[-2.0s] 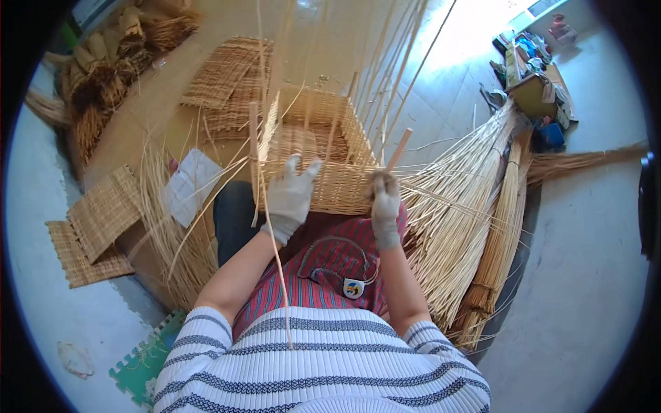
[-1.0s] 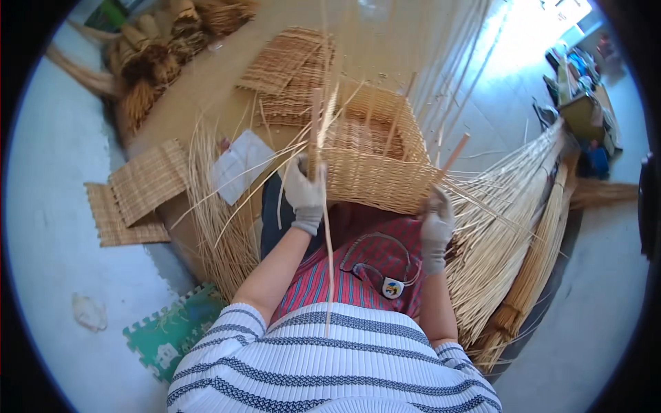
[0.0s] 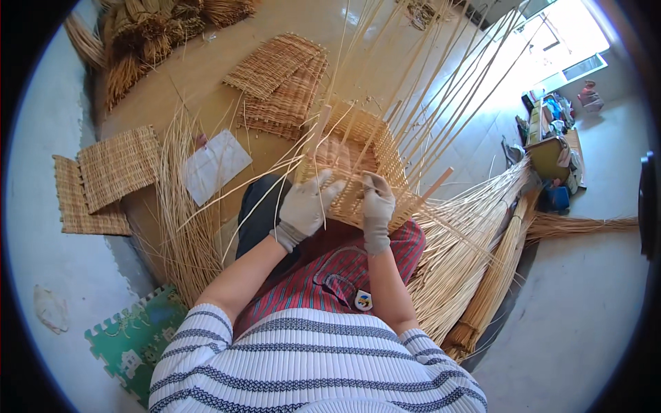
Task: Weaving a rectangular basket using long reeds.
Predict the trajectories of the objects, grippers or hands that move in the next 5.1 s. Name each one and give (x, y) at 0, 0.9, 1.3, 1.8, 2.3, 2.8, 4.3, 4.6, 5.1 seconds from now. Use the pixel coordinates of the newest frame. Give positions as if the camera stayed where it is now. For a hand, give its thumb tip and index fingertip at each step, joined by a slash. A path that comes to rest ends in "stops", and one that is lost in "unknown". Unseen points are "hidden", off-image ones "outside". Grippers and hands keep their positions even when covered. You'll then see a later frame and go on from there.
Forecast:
long pale weaving reed: hidden hidden hidden (225, 218) (288, 236) (343, 107) (341, 42) (350, 41) (342, 169)
left hand: (327, 199)/(334, 182) (324, 191)/(339, 162) (353, 199)/(367, 174) (332, 186)/(331, 174) (301, 166)/(305, 150) (320, 166)/(316, 155) (296, 171)/(299, 153) (303, 171)/(301, 154) (313, 181)/(308, 166)
right hand: (363, 177)/(360, 173) (370, 147)/(375, 135) (393, 186)/(397, 178) (383, 210)/(385, 201) (293, 208)/(288, 196) (346, 137)/(354, 114) (332, 116)/(334, 111) (336, 130)/(345, 117) (376, 175)/(368, 171)

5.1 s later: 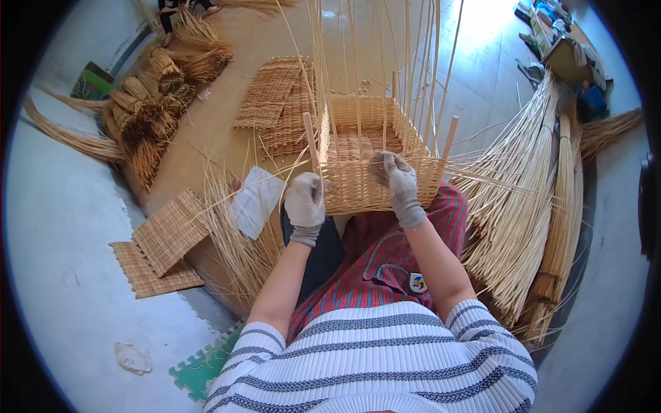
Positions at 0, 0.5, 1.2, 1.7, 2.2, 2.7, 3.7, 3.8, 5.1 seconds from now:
small white tape measure: (417, 282) (417, 282) (417, 282) (417, 282) (417, 282) (417, 282) (410, 274) (410, 273) (469, 119)
long pale weaving reed: (356, 162) (374, 162) hidden hidden hidden hidden hidden hidden hidden
long pale weaving reed: hidden hidden (299, 192) (291, 240) (345, 199) hidden hidden hidden hidden
left hand: (333, 183)/(323, 171) (359, 191)/(354, 156) (317, 173)/(315, 163) (318, 169)/(322, 153) (327, 176)/(331, 166) (336, 169)/(334, 162) (320, 162)/(314, 163) (314, 159)/(315, 161) (295, 117)/(295, 109)
right hand: (392, 155)/(383, 154) (392, 133)/(398, 104) (303, 211)/(297, 199) (309, 207)/(298, 191) (355, 197)/(352, 184) (368, 151)/(367, 126) (409, 290)/(412, 272) (404, 280)/(407, 263) (455, 116)/(461, 115)

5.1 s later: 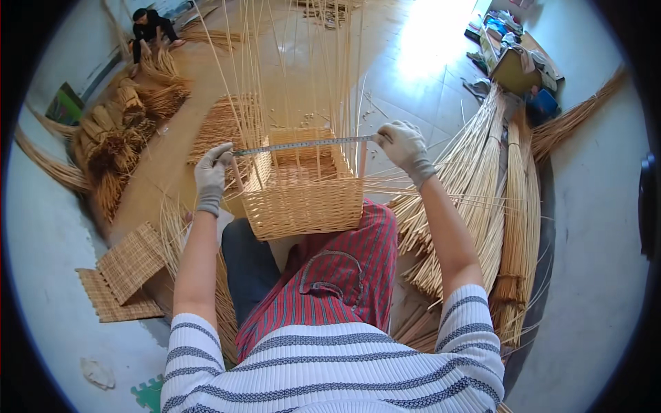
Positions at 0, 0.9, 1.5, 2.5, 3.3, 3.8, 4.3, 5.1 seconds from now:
rectangular woven reed basket: (302, 184) (305, 185) (303, 184) (302, 186) (318, 189) (332, 193) (324, 212) (307, 198)
small white tape measure: (384, 136) (353, 311) stops
left hand: (230, 152)/(230, 144) (230, 174)/(223, 163) (232, 197)/(228, 189) (232, 198)/(229, 190) (277, 242)/(280, 237) (355, 304)/(349, 303) (278, 272)/(282, 273) (336, 217)/(335, 178)
right hand: (375, 137)/(382, 135) (392, 279)/(356, 261) (567, 352)/outside (547, 332)/(470, 390) (431, 123)/(424, 141) (463, 140)/(461, 155) (442, 163)/(445, 182) (358, 282)/(356, 270)

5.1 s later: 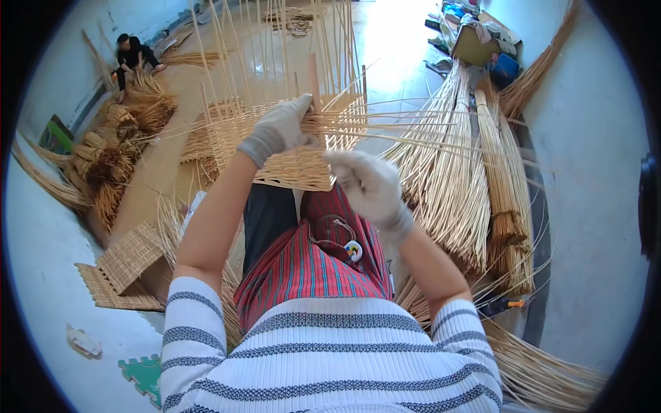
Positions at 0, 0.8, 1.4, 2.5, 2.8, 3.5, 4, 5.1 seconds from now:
rectangular woven reed basket: (289, 142) (295, 138) (307, 134) (294, 131) (294, 130) (293, 137) (301, 130) (288, 139)
left hand: (313, 140)/(307, 108) (296, 175)/(297, 140) (286, 170)/(289, 142) (303, 162)/(287, 147) (299, 165)/(288, 153) (311, 164)/(300, 150) (319, 157)/(315, 132) (215, 166)/(207, 162)
right hand: (336, 161)/(331, 148) (313, 176)/(319, 170) (318, 179)/(321, 169) (333, 111)/(324, 108) (291, 102)/(281, 77) (307, 157)/(311, 161) (341, 181)/(355, 158) (256, 118)/(250, 106)

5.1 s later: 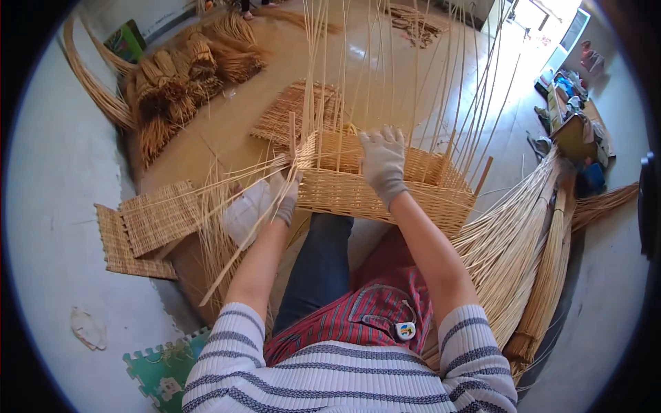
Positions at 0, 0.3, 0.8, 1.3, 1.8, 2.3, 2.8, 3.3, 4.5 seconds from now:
rectangular woven reed basket: (380, 184) (366, 180) (372, 182) (373, 181) (387, 181) (378, 186) (389, 186) (375, 181) (371, 178)
long pale weaving reed: (240, 248) (240, 248) (240, 248) (240, 248) (240, 248) (240, 248) (240, 248) (240, 248) (257, 241)
left hand: (284, 170)/(276, 161) (323, 169)/(321, 153) (342, 171)/(333, 179) (341, 174)/(331, 178) (345, 168)/(339, 145) (366, 197)/(378, 171) (420, 211)/(434, 193) (379, 198)/(381, 187) (322, 192)/(325, 166)
right hand: (360, 152)/(358, 133) (362, 198)/(363, 190) (392, 158)/(407, 141) (403, 211)/(416, 198) (405, 202)/(417, 180) (420, 161)/(435, 146) (470, 212)/(477, 204) (403, 226)/(397, 215) (382, 163)/(380, 159)

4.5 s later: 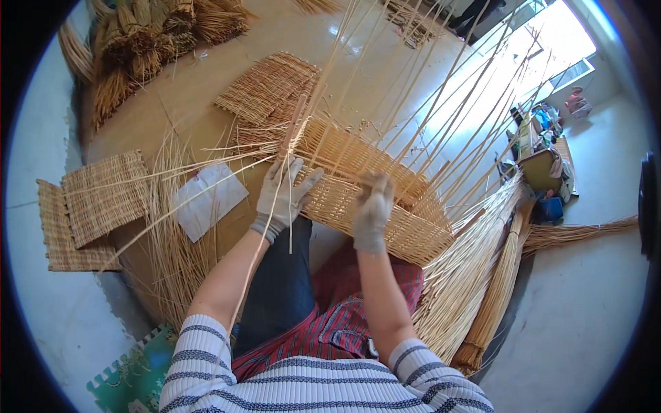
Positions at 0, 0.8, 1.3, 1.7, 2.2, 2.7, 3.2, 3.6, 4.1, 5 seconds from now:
rectangular woven reed basket: (367, 191) (355, 192) (354, 205) (354, 205) (354, 205) (358, 195) (354, 192) stops
long pale weaving reed: (251, 268) (173, 211) (173, 211) (173, 211) (173, 211) (173, 211) hidden hidden hidden hidden
thin single reed: hidden hidden hidden hidden (234, 257) (376, 236) (405, 197) (421, 200) (417, 197) (434, 230)
left hand: (309, 195)/(320, 169) (349, 210)/(363, 184) (236, 310)/(233, 306) (222, 306)/(216, 296) (244, 287)/(252, 286) (333, 250)/(331, 245) (367, 228)/(393, 198) (368, 223)/(396, 199) (366, 223)/(393, 199) (403, 241)/(426, 215)
right hand: (381, 177)/(378, 171) (392, 178)/(400, 162) (346, 288)/(342, 279) (377, 331)/(379, 320) (363, 316)/(359, 301) (438, 241)/(437, 234) (426, 188)/(428, 181) (427, 235)/(433, 219) (432, 220)/(440, 207) (454, 222)/(455, 214)

